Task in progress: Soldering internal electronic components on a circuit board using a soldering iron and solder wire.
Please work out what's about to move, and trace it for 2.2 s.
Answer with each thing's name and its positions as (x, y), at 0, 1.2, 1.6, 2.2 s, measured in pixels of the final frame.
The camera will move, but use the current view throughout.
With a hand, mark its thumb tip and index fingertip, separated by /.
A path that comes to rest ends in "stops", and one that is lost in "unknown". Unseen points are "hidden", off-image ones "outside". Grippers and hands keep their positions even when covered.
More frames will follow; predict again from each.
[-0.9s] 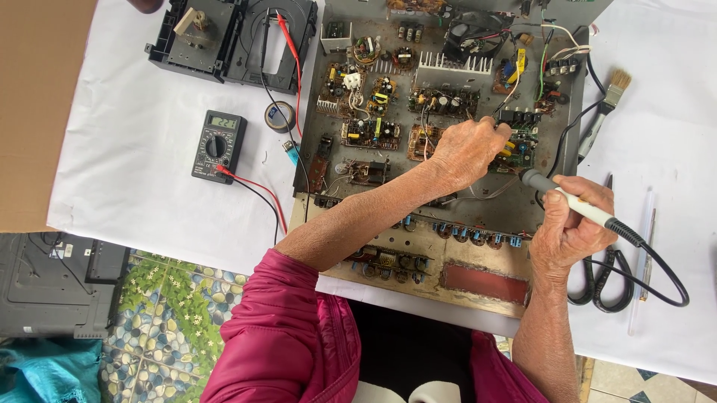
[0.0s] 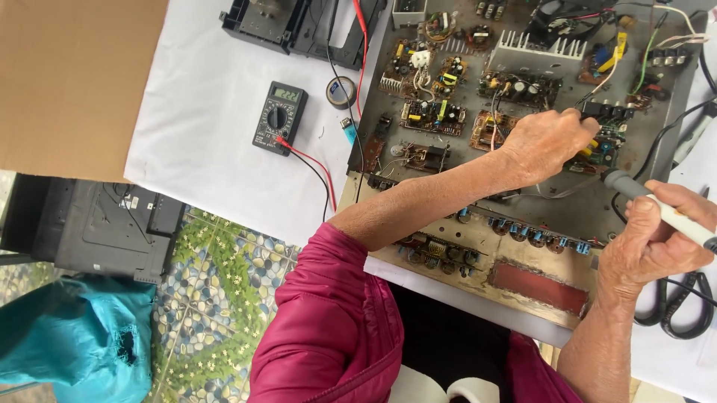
white and gray soldering iron: (655, 206) (624, 188) (622, 188) (651, 213)
yellow solder wire spool: (588, 147) (259, 68) (289, 73) (313, 72)
left hand: (556, 144)/(583, 128) (256, 68)/(267, 75) (285, 72)/(290, 85) (308, 68)/(297, 74)
right hand: (654, 192)/(651, 192) (636, 206)/(632, 199) (632, 206)/(628, 204) (647, 201)/(653, 206)

